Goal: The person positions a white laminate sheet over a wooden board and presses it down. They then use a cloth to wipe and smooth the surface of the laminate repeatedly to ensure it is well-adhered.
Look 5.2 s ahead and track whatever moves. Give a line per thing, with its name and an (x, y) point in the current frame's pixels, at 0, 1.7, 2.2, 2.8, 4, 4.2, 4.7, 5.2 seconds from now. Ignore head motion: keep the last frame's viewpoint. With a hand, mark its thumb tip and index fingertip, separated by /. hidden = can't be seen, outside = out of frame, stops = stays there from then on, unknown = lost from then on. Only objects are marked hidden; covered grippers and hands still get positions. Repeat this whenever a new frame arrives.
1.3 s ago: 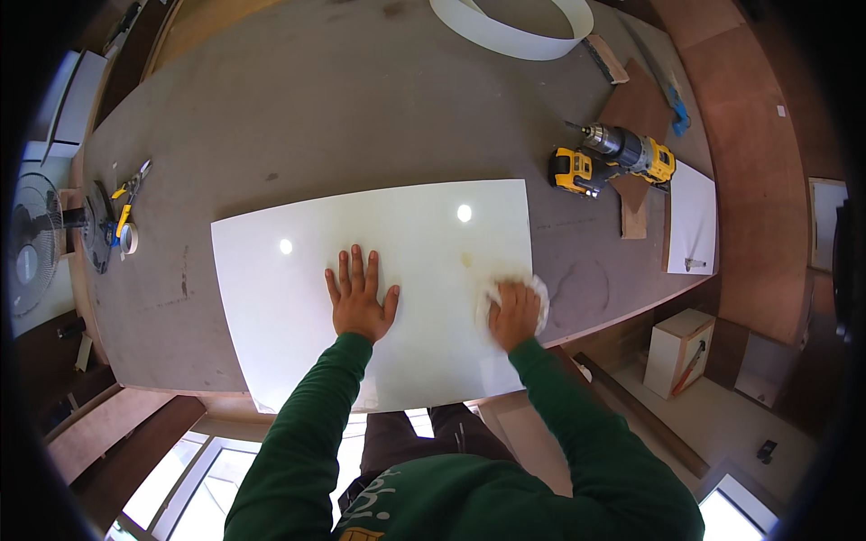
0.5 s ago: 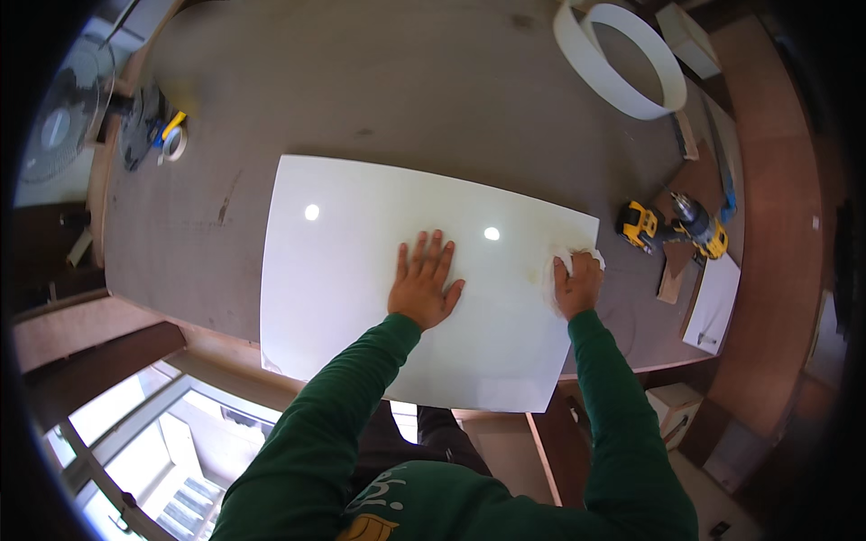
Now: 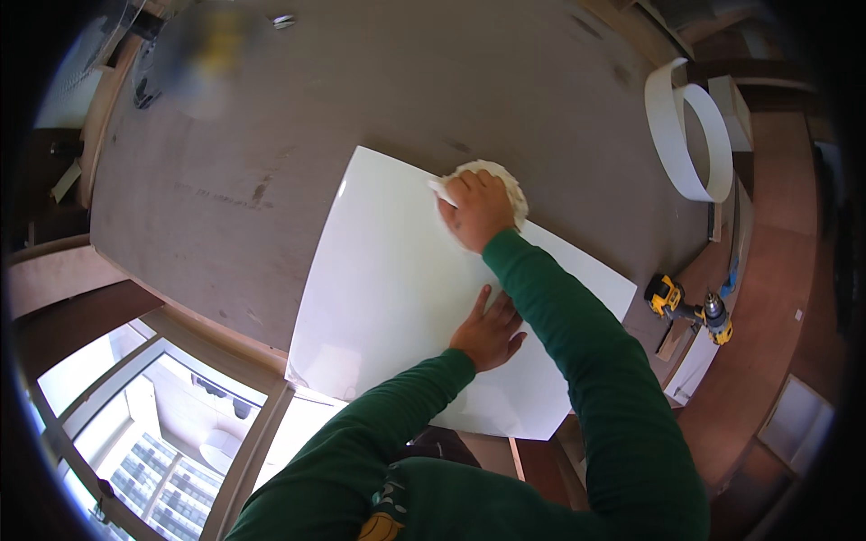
white cloth rag: (484, 197) (559, 362) (558, 361) (562, 364) (578, 280) (500, 222) (566, 346) (565, 344)
left hand: (521, 336)/(527, 305) (508, 319)/(512, 283) (508, 318)/(514, 281) (443, 263)/(466, 225) (413, 207)/(398, 151) (406, 203)/(394, 151) unknown
right hand: (445, 199)/(453, 191) (538, 348)/(549, 344) (537, 346)/(549, 344) (553, 345)/(563, 346) (584, 252)/(589, 260) (478, 194)/(493, 194) (578, 323)/(581, 331) (576, 322)/(578, 330)

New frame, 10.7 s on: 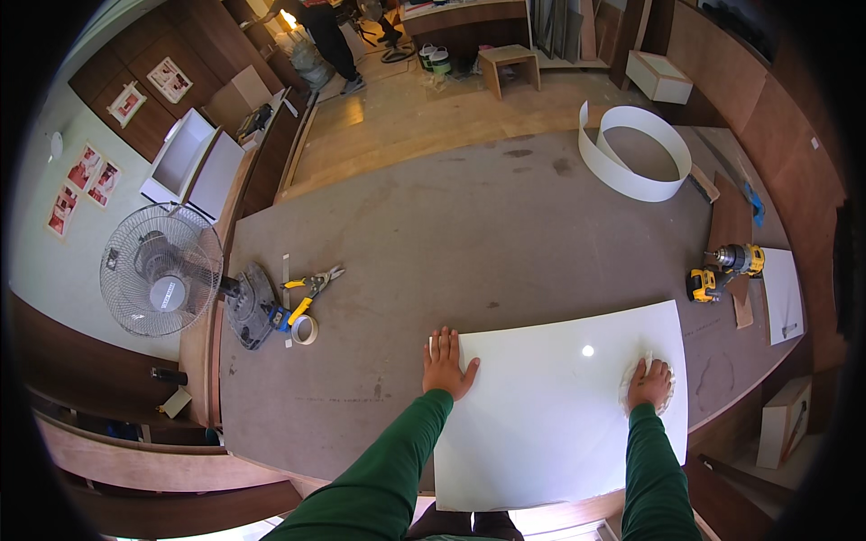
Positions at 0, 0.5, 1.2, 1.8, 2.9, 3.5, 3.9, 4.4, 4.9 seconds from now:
white cloth rag: (648, 384) (648, 385) (648, 384) (648, 383) (575, 363) (615, 408) (455, 467) (474, 433) (476, 365)
right hand: (644, 362)/(651, 367) (644, 362)/(651, 367) (645, 362)/(652, 368) (644, 362)/(652, 367) (563, 347)/(572, 340) (609, 383)/(620, 389) (437, 455)/(446, 448) (453, 423)/(458, 412) (449, 353)/(454, 347)

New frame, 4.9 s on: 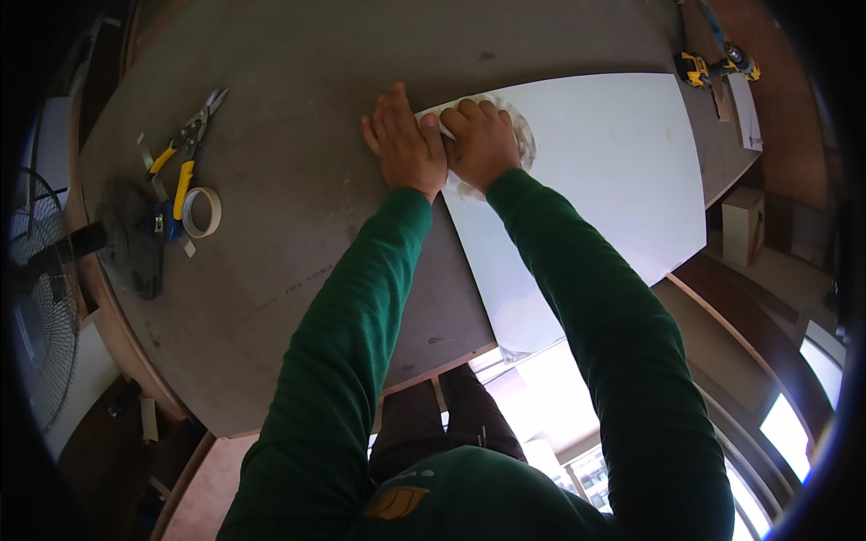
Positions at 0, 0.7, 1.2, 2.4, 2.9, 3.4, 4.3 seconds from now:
white cloth rag: (490, 143) (544, 322) (561, 302) (708, 224) (668, 214) (670, 198) (679, 206)
left hand: (429, 112)/(398, 84) (436, 107)/(407, 83) (553, 188)/(555, 149) (558, 211)/(552, 168) (561, 217)/(554, 173) unknown
right hand: (440, 136)/(444, 126) (507, 301)/(514, 292) (525, 283)/(539, 270) (702, 200)/(703, 209) (643, 194)/(650, 197) (655, 171)/(658, 176) (604, 380)/(598, 396)

